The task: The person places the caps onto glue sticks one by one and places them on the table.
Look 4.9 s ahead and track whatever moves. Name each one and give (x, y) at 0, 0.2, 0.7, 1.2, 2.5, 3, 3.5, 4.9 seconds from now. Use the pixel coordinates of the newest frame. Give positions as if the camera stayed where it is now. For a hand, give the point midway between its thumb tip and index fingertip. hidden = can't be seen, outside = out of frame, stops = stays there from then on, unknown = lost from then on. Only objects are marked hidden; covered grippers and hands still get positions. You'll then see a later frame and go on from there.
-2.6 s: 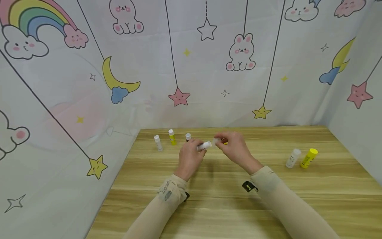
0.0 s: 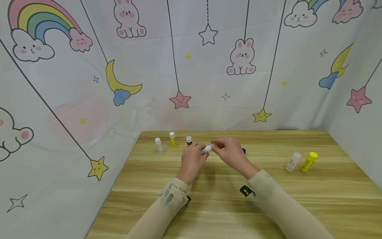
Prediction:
white glue stick: (205, 150) (205, 150) (206, 150) (206, 151) (213, 154) (216, 160) (222, 161) (247, 166)
translucent white cap: (213, 146) (213, 146) (212, 147) (211, 148) (217, 149) (222, 154) (226, 155) (250, 159)
left hand: (204, 150) (205, 150) (205, 151) (206, 152) (205, 145) (196, 140) (193, 138) (187, 140)
right hand: (207, 144) (207, 145) (207, 145) (207, 146) (213, 147) (217, 151) (222, 152) (244, 155)

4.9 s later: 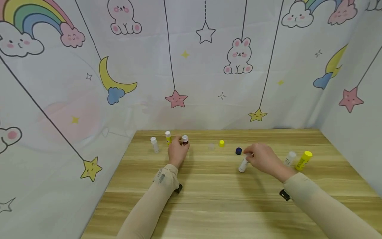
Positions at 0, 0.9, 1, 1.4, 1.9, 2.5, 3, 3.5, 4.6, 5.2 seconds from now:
white glue stick: (244, 165) (256, 167) (256, 167) (261, 166) (269, 164) (272, 163) (275, 160) stops
translucent white cap: (247, 159) (259, 160) (260, 160) (265, 159) (273, 157) (276, 158) hidden hidden (278, 154) (278, 154)
right hand: (241, 155) (253, 155) (254, 155) (258, 155) (265, 153) (269, 152) (267, 148) (256, 143) (235, 147) (230, 149)

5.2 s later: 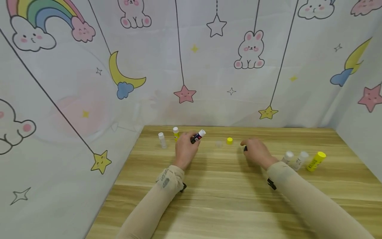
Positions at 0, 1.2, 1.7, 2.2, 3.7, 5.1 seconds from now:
dark blue glue stick: (198, 137) (201, 138) (203, 139) (204, 139) (209, 142) (213, 145)
dark blue cap: (245, 148) (240, 145) (237, 144) (236, 143) (228, 141) (223, 141)
left hand: (196, 137) (199, 138) (201, 139) (202, 139) (207, 143) (210, 146)
right hand: (238, 147) (232, 145) (230, 144) (229, 142) (221, 139) (218, 139)

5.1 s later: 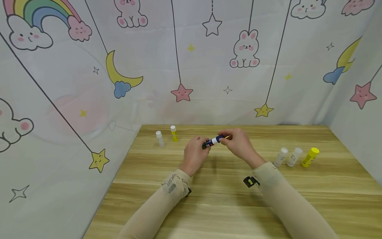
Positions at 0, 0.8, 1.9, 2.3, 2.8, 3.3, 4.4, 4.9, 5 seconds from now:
dark blue glue stick: (209, 143) (210, 143) (210, 145) (211, 145) (214, 142) (215, 141) (235, 155) (245, 157) (246, 158)
dark blue cap: (220, 138) (220, 139) (218, 141) (218, 141) (220, 137) (219, 138) (238, 146) (248, 148) (249, 148)
left hand: (206, 144) (207, 144) (208, 146) (209, 146) (210, 144) (208, 143) (184, 126) (178, 125) (178, 124)
right hand: (214, 137) (214, 137) (213, 139) (213, 139) (214, 137) (214, 137) (230, 147) (240, 148) (241, 148)

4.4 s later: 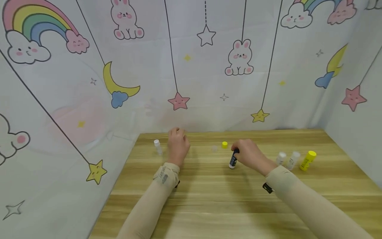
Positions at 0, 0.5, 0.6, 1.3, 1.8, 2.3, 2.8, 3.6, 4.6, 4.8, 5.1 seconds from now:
dark blue glue stick: (233, 161) (243, 161) (244, 162) (257, 162) (263, 161) stops
dark blue cap: (236, 151) (246, 153) (247, 153) (260, 153) (266, 152) (268, 154) hidden hidden (269, 154) stops
small yellow glue stick: (172, 140) (172, 140) (172, 140) (172, 140) (172, 140) (172, 140) (172, 137) (173, 136) (180, 135) stops
left hand: (182, 133) (176, 132) (176, 131) (170, 131) (169, 133) (170, 137) (170, 140) (171, 138) (179, 136) stops
right hand: (229, 152) (238, 153) (239, 153) (253, 153) (260, 152) (263, 153) (259, 149) (239, 142) (221, 142) stops

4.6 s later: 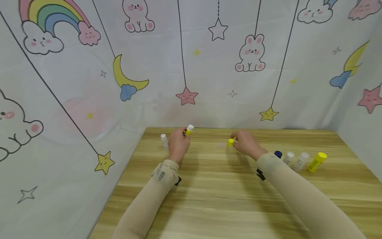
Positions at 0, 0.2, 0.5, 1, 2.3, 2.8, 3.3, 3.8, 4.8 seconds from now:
small yellow glue stick: (189, 131) (190, 131) (191, 131) (193, 133) (197, 135) (200, 136) (203, 136) (204, 137) (210, 141)
yellow cap: (231, 142) (231, 142) (230, 141) (230, 143) (232, 144) (231, 141) (228, 139) (227, 137) (223, 137)
left hand: (186, 132) (187, 132) (189, 133) (190, 133) (194, 136) (197, 137) (199, 137) (200, 138) (206, 141)
right hand: (228, 140) (227, 140) (227, 140) (226, 144) (226, 144) (225, 141) (223, 139) (222, 137) (219, 135)

